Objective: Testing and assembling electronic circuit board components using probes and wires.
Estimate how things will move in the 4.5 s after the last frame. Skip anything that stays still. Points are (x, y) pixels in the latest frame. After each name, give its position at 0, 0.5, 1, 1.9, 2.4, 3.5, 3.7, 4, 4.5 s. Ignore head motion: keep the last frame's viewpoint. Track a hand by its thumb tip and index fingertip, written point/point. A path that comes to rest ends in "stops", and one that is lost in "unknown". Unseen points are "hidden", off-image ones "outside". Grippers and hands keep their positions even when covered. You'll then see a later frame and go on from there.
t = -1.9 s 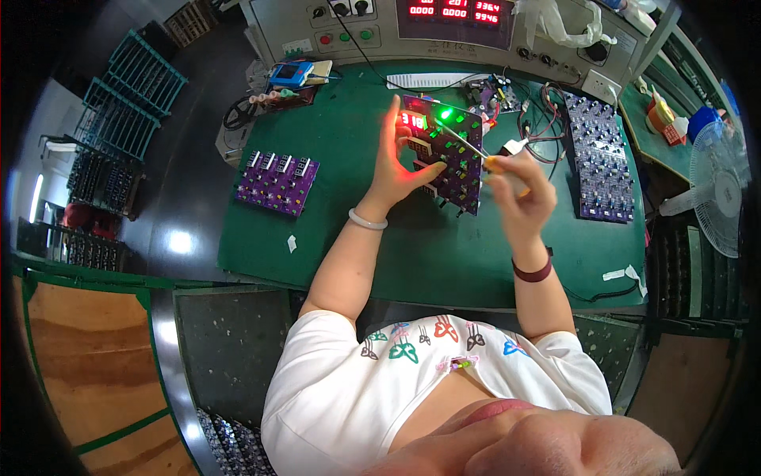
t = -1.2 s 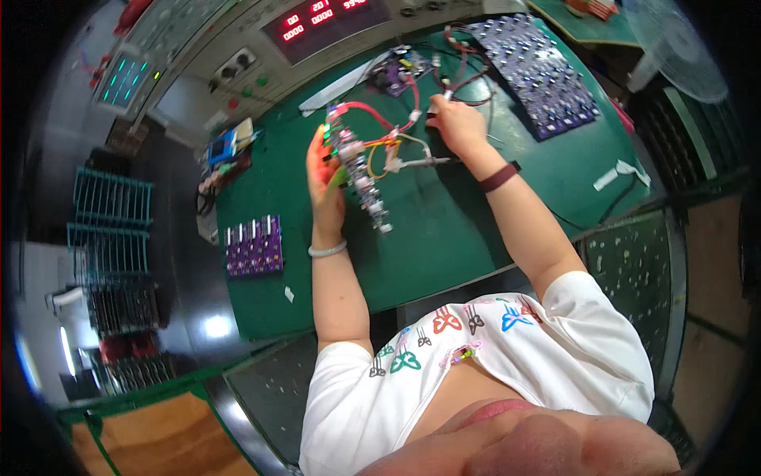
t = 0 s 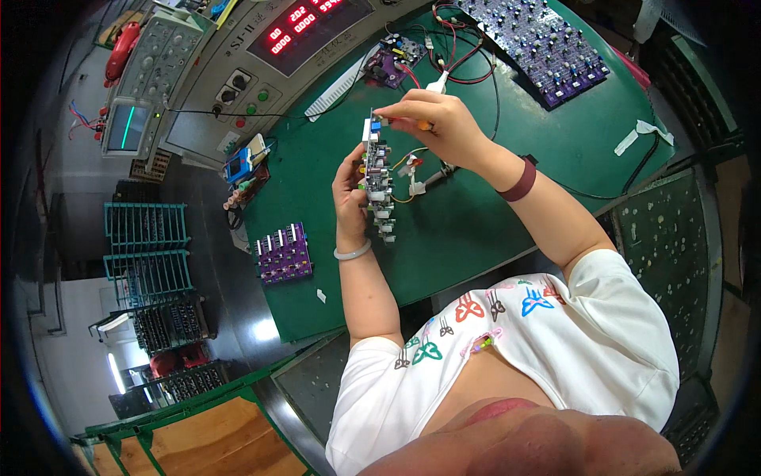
purple circuit board panel: (378, 176) (328, 172) (325, 174) (559, 107) (591, 108) (601, 119) stops
purple circuit board panel: (283, 255) (283, 255) (283, 255) (283, 255) (283, 255) (292, 234) (288, 245) (272, 224) (320, 166)
orange-handled screwdriver: (424, 125) (425, 128) (394, 157) hidden hidden (441, 162) (436, 155) (429, 146) (419, 133)
red power cable with white connector: (401, 118) (400, 150) (400, 150) (400, 150) (400, 150) (400, 150) (380, 159) (398, 174) (397, 144)
left hand: (362, 184)/(366, 146) (308, 169)/(337, 139) (313, 176)/(340, 147) (332, 153)/(343, 137) (324, 153)/(325, 139) (283, 208)/(255, 239) (288, 221)/(256, 235) (271, 208)/(258, 209) (303, 192)/(317, 120)
right hand: (399, 126)/(377, 109) (398, 134)/(381, 123) (364, 177)/(371, 164) (579, 143)/(583, 152) (600, 132)/(610, 153) (427, 170)/(425, 163) (383, 156)/(380, 148) (396, 177)/(392, 164) (393, 150)/(403, 147)

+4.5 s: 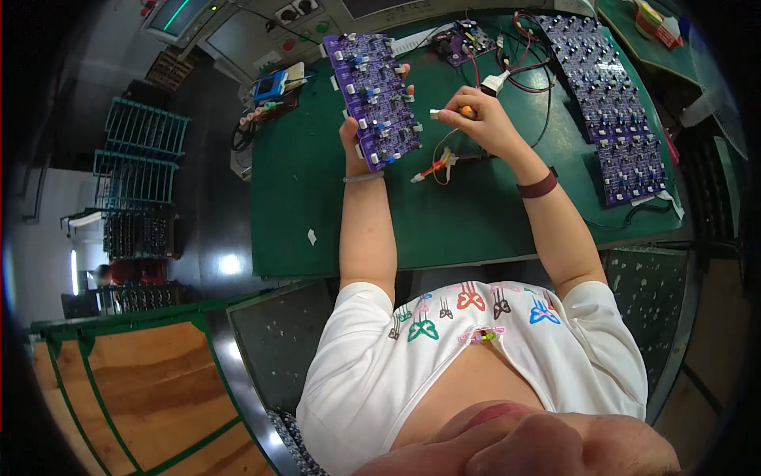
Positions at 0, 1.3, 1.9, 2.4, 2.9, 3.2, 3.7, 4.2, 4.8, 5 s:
purple circuit board panel: (372, 101) (376, 134) (392, 147) (391, 148) (391, 147) (393, 149) (398, 148) (405, 98) (395, 97) (369, 93)
orange-handled screwdriver: (468, 112) (479, 122) (512, 103) (513, 104) (513, 103) (513, 104) (499, 101) (487, 98) (470, 108) (481, 128)
red power cable with white connector: (442, 114) (447, 104) (438, 109) (434, 112) (433, 112) (433, 112) (435, 112) (464, 91) (451, 102) (424, 109)
left hand: (346, 119)/(379, 61) (348, 110)/(393, 105) (378, 122)/(406, 123) (375, 121)/(409, 126) (375, 120)/(408, 125) (379, 123)/(411, 126) (387, 131)/(416, 127) (374, 166)/(407, 119) (412, 148)/(406, 71) (404, 126)/(367, 72)
right hand: (439, 117)/(448, 119) (453, 107)/(451, 99) (449, 116)/(441, 112) (448, 117)/(443, 115) (449, 118)/(443, 114) (449, 118)/(440, 111) (449, 114)/(428, 100) (460, 93)/(458, 83) (447, 102)/(446, 92) (458, 146)/(456, 130)

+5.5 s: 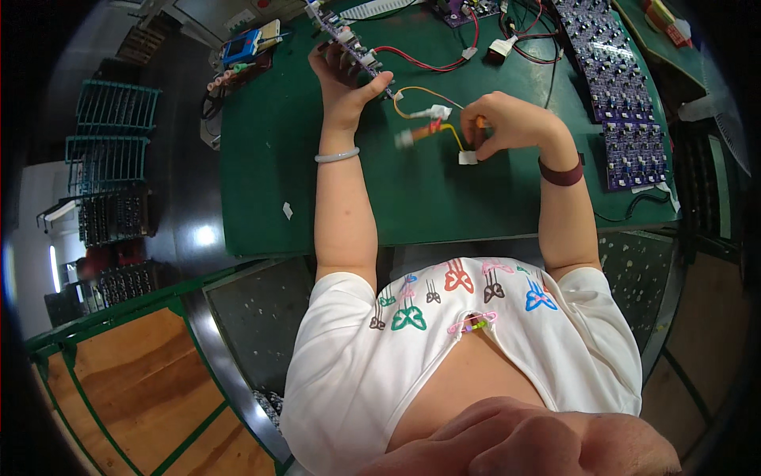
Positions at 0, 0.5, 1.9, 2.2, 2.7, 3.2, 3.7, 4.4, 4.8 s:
purple circuit board panel: (351, 45) (359, 48) (377, 60) (368, 58) (373, 60) (378, 56) stops
orange-handled screwdriver: (480, 123) (451, 129) (478, 85) (470, 88) (458, 94) (446, 99) (449, 108) (497, 112) (442, 101)
test probe with orange and yellow wire harness: (441, 124) (432, 135) (439, 103) (432, 85) stops
left hand: (389, 78)/(332, 41) (396, 76)/(337, 38) (381, 68)/(341, 36) (395, 57)/(337, 35) (399, 53)/(332, 35) (372, 54)/(341, 38) (363, 47)/(365, 39) (357, 47)/(342, 44) (357, 45)/(343, 45)
right hand: (481, 154)/(474, 141) (440, 140)/(422, 129) (446, 82)/(441, 69) (496, 52)/(494, 36) (473, 55)/(472, 41) (419, 112)/(408, 104) (422, 103)/(431, 97) (521, 90)/(486, 77) (433, 105)/(436, 96)

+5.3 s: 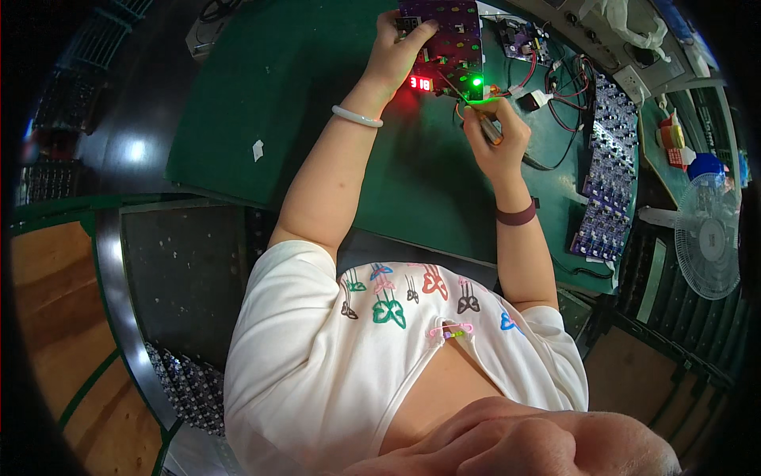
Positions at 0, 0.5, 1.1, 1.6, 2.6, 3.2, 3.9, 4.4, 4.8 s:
purple circuit board panel: (445, 45) (441, 40) (435, 34) stops

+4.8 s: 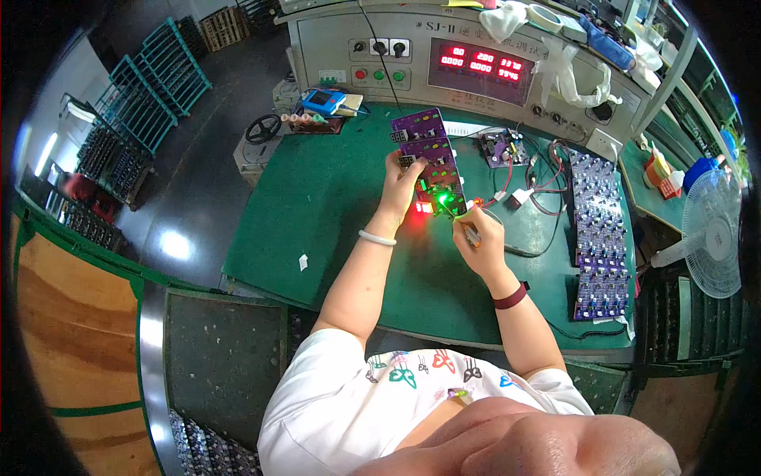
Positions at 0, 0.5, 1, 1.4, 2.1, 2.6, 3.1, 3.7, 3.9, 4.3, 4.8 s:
purple circuit board panel: (429, 163) (428, 163) (429, 162) (429, 161) (427, 163) (420, 178) (403, 174) (418, 176) stops
orange-handled screwdriver: (465, 227) (465, 227) (463, 227) (463, 227) (538, 206) (506, 215) (473, 223) (462, 243) (463, 240) (468, 233) (442, 225)
test probe with orange and yellow wire harness: (478, 205) (478, 205) (478, 205) (478, 205) (478, 205) (478, 205) (487, 229) (483, 227) (477, 226) (473, 235) (483, 193)
left hand: (421, 159)/(406, 148) (421, 158)/(406, 148) (420, 160)/(407, 150) (419, 157)/(406, 148) (416, 159)/(406, 147) (407, 161)/(408, 147) (388, 154)/(407, 151) (413, 162)/(428, 155) (416, 166)/(430, 158) (420, 164)/(437, 159) (418, 163)/(440, 163)
right hand: (456, 226)/(464, 225) (456, 225)/(463, 224) (455, 225)/(462, 224) (455, 223)/(461, 221) (519, 195)/(523, 199) (506, 201)/(519, 193) (459, 223)/(463, 209) (451, 241)/(440, 224) (448, 233)/(452, 219) (454, 222)/(455, 212) (447, 226)/(433, 211)

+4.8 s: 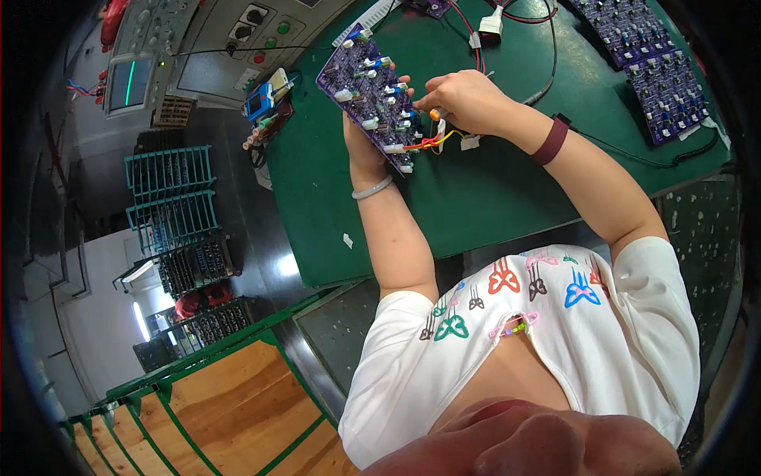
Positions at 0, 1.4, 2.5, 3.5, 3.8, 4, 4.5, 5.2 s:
purple circuit board panel: (371, 98) (382, 100) (385, 71) stops
orange-handled screwdriver: (438, 114) (438, 87) (470, 63) (459, 103) (459, 106) (458, 105) (495, 137) (452, 105)
red power cable with white connector: (476, 59) (424, 87) (448, 38) stops
left hand: (351, 89)/(379, 64) (357, 89)/(388, 66) (379, 79)/(346, 74) stops
right hand: (445, 111)/(418, 109) (425, 90)/(423, 84) (454, 55)/(446, 45) (438, 93)/(428, 90) (434, 96)/(435, 92) (431, 97)/(434, 91) (493, 163)/(484, 111) (438, 109)/(440, 98)

